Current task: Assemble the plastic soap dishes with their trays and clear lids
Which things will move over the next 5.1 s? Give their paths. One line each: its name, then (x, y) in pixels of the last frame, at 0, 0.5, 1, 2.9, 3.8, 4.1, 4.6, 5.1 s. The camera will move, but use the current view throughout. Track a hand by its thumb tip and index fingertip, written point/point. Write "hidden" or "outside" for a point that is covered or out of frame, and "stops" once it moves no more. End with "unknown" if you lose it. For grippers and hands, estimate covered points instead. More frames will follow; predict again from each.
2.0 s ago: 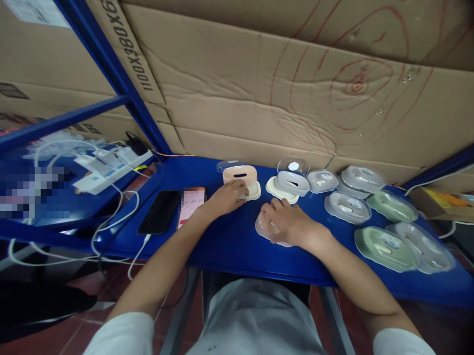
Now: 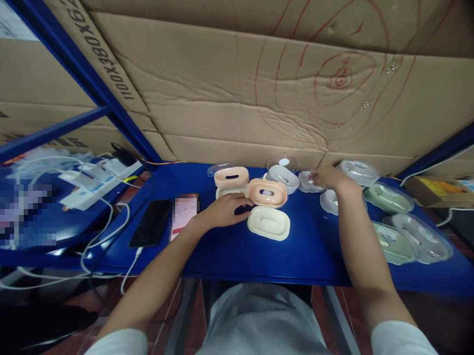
green slotted soap tray: (391, 244) (391, 244) (391, 244) (391, 244) (391, 244) (391, 244) (377, 241) (342, 237)
clear lid with sticker: (392, 240) (392, 240) (392, 240) (392, 240) (392, 240) (392, 240) (378, 237) (346, 222)
gray slotted soap tray: (330, 202) (330, 202) (330, 202) (339, 205) (318, 190) (271, 181) (250, 175) (250, 175)
clear lid with sticker: (331, 199) (331, 199) (331, 199) (341, 201) stops
gray slotted soap tray: (311, 181) (307, 173) (310, 175) stops
left hand: (250, 212)/(254, 207) (248, 211)/(252, 207) (249, 211)/(253, 208) (248, 207)/(251, 205) (233, 190)/(236, 189) (252, 259)/(264, 240) (276, 266)/(282, 244) (278, 264)/(281, 242)
right hand: (315, 180)/(310, 178) (309, 172)/(305, 170) (304, 168)/(303, 166) (343, 208)/(333, 189) (327, 200)/(325, 197) (291, 187)/(285, 178) (374, 253)/(383, 227) (350, 228)/(349, 214)

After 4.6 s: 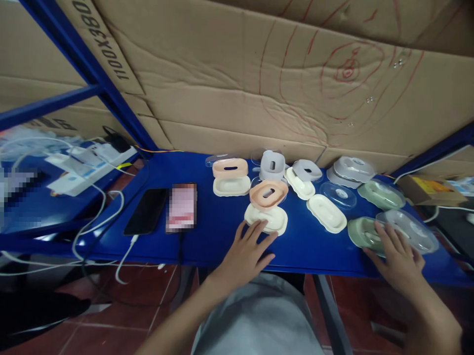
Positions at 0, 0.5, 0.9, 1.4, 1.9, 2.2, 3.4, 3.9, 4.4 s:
green slotted soap tray: (370, 235) (338, 230) (333, 225) (305, 199) (310, 200) stops
clear lid with sticker: (373, 231) (344, 215) (349, 220) stops
gray slotted soap tray: (354, 170) (354, 170) (354, 170) (354, 170) (348, 169) (298, 178) (283, 169) (284, 174) (285, 175)
cream soap dish base: hidden hidden hidden hidden hidden hidden (279, 183) (287, 186) (288, 187)
clear lid with sticker: (355, 166) (355, 166) (355, 166) (355, 166) (350, 166) (300, 174) (278, 159) stops
left hand: (273, 256)/(279, 236) (275, 254)/(279, 234) (274, 254)/(278, 235) (272, 252)/(279, 235) (269, 248)/(277, 235) (294, 208)/(272, 166) (268, 182)/(266, 167) (274, 188)/(276, 188) (286, 196)/(280, 169)
right hand: (366, 247)/(376, 222) (345, 222)/(344, 209) (331, 239)/(330, 226) (315, 214)/(304, 202) (347, 177)/(351, 158) (301, 197)/(301, 167) (289, 171)/(281, 164) unknown

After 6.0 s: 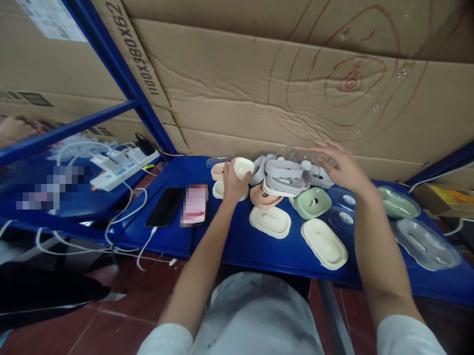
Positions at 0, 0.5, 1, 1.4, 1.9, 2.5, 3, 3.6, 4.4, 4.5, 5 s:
gray slotted soap tray: (427, 245) (427, 245) (427, 245) (427, 245) (427, 245) (427, 245) (427, 245) (427, 245) (418, 237) (407, 233) (294, 239)
clear lid with sticker: (430, 243) (430, 243) (430, 243) (430, 243) (430, 243) (430, 243) (430, 243) (430, 243) (421, 235) (412, 231) (344, 205)
green slotted soap tray: (398, 203) (397, 203) (377, 183) (287, 158) (263, 155) (266, 155) (274, 148) (279, 161) stops
cream soap dish base: hidden hidden hidden hidden hidden hidden (261, 158) (250, 161) (244, 166) stops
clear lid with sticker: (401, 201) (400, 202) (382, 182) (287, 157) (281, 156) (283, 150) (285, 153) stops
left hand: (249, 174)/(236, 160) (258, 177)/(254, 164) (270, 176)/(268, 163) (281, 168)/(270, 146) (262, 158)/(247, 142) (263, 166)/(248, 141) (259, 163)/(247, 142) (249, 162)/(249, 154) (313, 275)/(317, 263) (316, 279)/(322, 252) (302, 262)/(277, 218)
right hand: (318, 162)/(308, 153) (369, 198)/(364, 187) (362, 187)/(375, 166) (287, 172)/(284, 145) (277, 161)/(273, 143) (278, 158)/(272, 159) (280, 153)/(275, 156) (320, 165)/(309, 158) (412, 240)/(437, 223) (400, 240)/(422, 222) (330, 224)/(333, 203)

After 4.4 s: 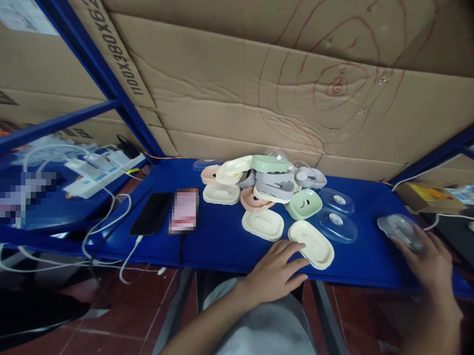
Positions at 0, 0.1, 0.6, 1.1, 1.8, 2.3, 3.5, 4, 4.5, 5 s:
peach slotted soap tray: (256, 199) (256, 199) (256, 199) (256, 199) (256, 199) (256, 199) (247, 250) (244, 254) (243, 255) (247, 259)
gray slotted soap tray: (401, 233) (392, 229) (287, 242) (283, 236) (350, 196) stops
cream soap dish base: hidden hidden hidden hidden (229, 257) (246, 252) (252, 264) (250, 264) (247, 261) (252, 264)
clear lid with sticker: (404, 231) (396, 227) (334, 205) (332, 201) stops
left hand: (306, 276)/(310, 264) (309, 280)/(314, 252) (294, 265)/(270, 220) (289, 255)/(265, 216) (231, 273)/(212, 241) (239, 271)/(240, 249) (246, 273)/(242, 250) (246, 277)/(240, 252) (244, 275)/(240, 253) (246, 280)/(244, 259)
right hand: (397, 236)/(417, 219) (386, 237)/(404, 219) (321, 224)/(324, 203) (296, 261)/(285, 234) (357, 206)/(354, 196) (290, 256)/(276, 242) (274, 264)/(283, 231) (270, 278)/(262, 257) (280, 265)/(272, 245) (342, 243)/(345, 225)

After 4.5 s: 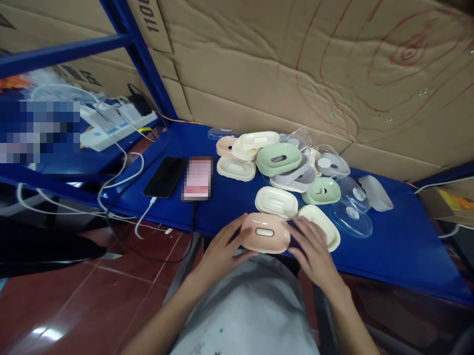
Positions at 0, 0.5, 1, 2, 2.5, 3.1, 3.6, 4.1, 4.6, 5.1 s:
peach slotted soap tray: (265, 233) (269, 238) (271, 236) (270, 237) (283, 245) (382, 235) stops
cream soap dish base: (276, 202) (276, 202) (276, 202) (276, 202) (276, 202) (266, 216) (266, 222) (268, 218) (269, 227) (266, 228)
green slotted soap tray: (322, 191) (322, 191) (322, 191) (322, 191) (322, 191) (322, 191) (324, 193) (312, 211) (271, 217) (267, 218)
clear lid with sticker: (352, 219) (352, 220) (276, 235) (271, 234) (284, 242) (384, 231) stops
cream soap dish base: (264, 239) (268, 243) (270, 241) (269, 243) (282, 251) (381, 239) stops
left hand: (254, 250)/(253, 229) (256, 254)/(256, 235) (259, 254)/(252, 219) (262, 256)/(255, 221) (264, 264)/(262, 231) (256, 227)/(260, 222) (254, 232)/(257, 230) (259, 232)/(260, 205) (256, 238)/(264, 217) (254, 232)/(259, 219)
right hand: (290, 246)/(285, 227) (355, 237)/(360, 220) (291, 260)/(289, 242) (283, 259)/(280, 246) (291, 263)/(295, 249) (365, 241)/(386, 229) (329, 204)/(324, 196) (319, 223)/(307, 213) (273, 237)/(259, 231) (277, 239)/(273, 222)

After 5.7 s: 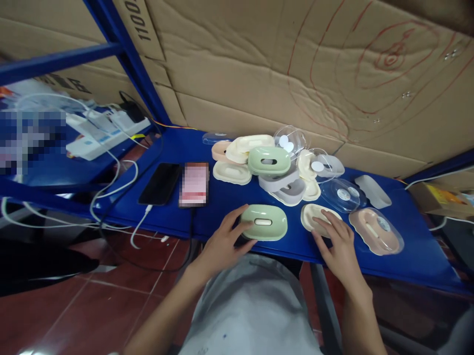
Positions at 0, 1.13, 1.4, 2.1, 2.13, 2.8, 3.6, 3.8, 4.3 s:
cream soap dish base: (264, 228) (266, 233) (261, 231) (265, 236) (265, 236) (429, 247) (430, 241) stops
green slotted soap tray: (264, 222) (266, 227) (261, 225) (265, 230) (265, 229) (430, 243) (431, 237) stops
cream soap dish base: (320, 220) (324, 222) (324, 222) (324, 222) (324, 222) (324, 222) (308, 223) stops
clear lid with sticker: (340, 194) (282, 229) (263, 222) (267, 225) (268, 225) (432, 239) (436, 235) stops
gray slotted soap tray: (283, 187) (283, 187) (283, 187) (283, 187) (283, 187) (283, 187) (295, 187) (306, 187) (314, 173)
gray slotted soap tray: (279, 180) (279, 180) (279, 180) (279, 180) (279, 180) (279, 180) (291, 177) (301, 178) (313, 168)
left hand: (253, 238)/(254, 226) (252, 243)/(253, 215) (252, 242)/(252, 211) (251, 244)/(254, 214) (251, 244)/(255, 215) (262, 240)/(271, 225) (292, 199)/(296, 194) (303, 198)/(306, 189) (311, 189)/(305, 176)
right hand: (318, 233)/(315, 221) (292, 248)/(289, 225) (268, 241)/(260, 222) (267, 250)/(260, 226) (267, 250)/(261, 226) (408, 251)/(444, 244) (301, 235)/(294, 223) (303, 231)/(312, 211) (305, 226)/(311, 207)

